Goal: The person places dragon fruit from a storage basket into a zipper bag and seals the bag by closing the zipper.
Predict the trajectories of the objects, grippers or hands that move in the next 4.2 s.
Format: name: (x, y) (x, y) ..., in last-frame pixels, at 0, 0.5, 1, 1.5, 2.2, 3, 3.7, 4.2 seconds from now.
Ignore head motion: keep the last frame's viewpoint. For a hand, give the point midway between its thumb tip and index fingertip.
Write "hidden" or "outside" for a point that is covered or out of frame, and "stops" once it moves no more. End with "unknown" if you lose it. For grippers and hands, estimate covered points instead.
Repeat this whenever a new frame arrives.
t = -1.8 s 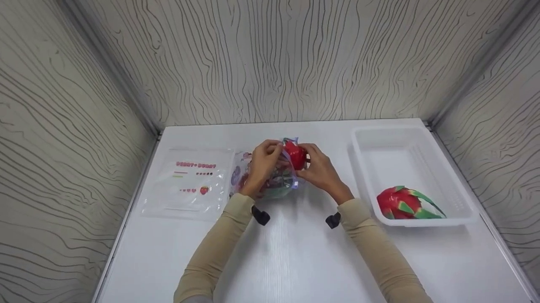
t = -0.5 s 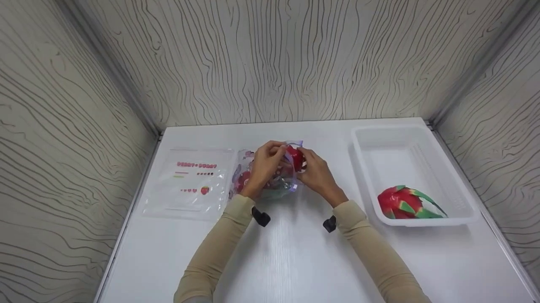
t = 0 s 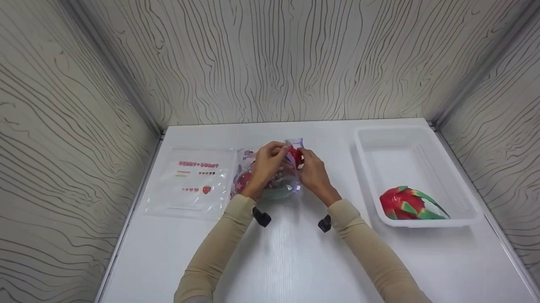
patterned clear bag with purple zipper: (267, 173) (266, 172) (267, 172) (267, 172) (269, 172) (269, 172) (278, 167) (280, 170)
red and green dragon fruit: (290, 158) (286, 160) (284, 161) (283, 164) (283, 164) (283, 164) (279, 155) (278, 152)
left hand: (294, 155) (293, 154) (291, 154) (292, 153) (290, 153) (288, 152) (277, 145) (269, 140)
right hand: (302, 165) (297, 164) (294, 166) (297, 169) (309, 180) (303, 185) (309, 164) (312, 157)

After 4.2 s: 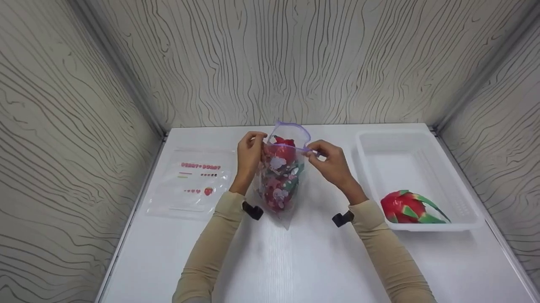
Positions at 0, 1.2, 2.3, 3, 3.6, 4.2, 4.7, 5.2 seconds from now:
patterned clear bag with purple zipper: (282, 173) (290, 174) (294, 168) stops
red and green dragon fruit: (280, 154) (277, 164) (278, 171) stops
left hand: (271, 143) (267, 143) (261, 150) (258, 148) (257, 150) (257, 149) (257, 145) (263, 133)
right hand: (314, 160) (326, 158) (343, 142) (341, 143) (340, 150) stops

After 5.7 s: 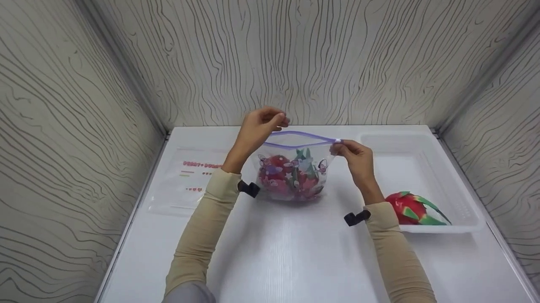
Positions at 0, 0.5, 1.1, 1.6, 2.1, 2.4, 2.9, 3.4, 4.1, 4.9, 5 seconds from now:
left hand: (292, 124) (319, 121) (336, 129) (344, 138) (346, 146) (346, 147) (345, 147) (344, 148) (335, 146) (328, 145) (328, 145)

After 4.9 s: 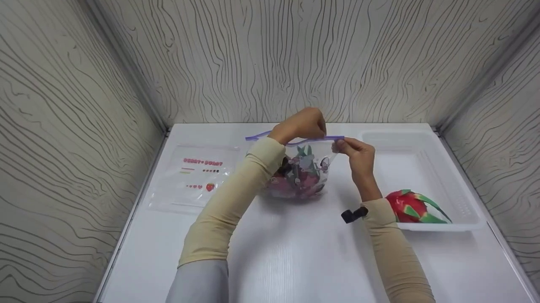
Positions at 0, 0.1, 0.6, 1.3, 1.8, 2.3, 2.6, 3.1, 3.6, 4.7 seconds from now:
left hand: (330, 142) (329, 143) (324, 143) (314, 142) (309, 142) (301, 142) (299, 143) (295, 143) (291, 143) (281, 142)

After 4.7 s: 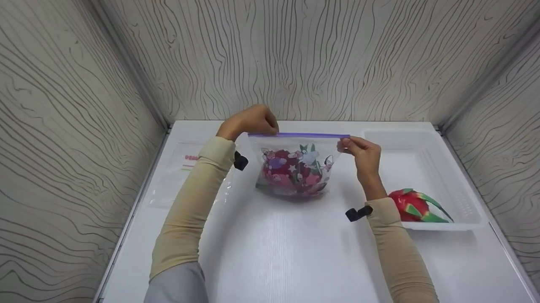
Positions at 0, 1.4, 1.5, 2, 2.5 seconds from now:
left hand: (283, 140) (267, 140) stops

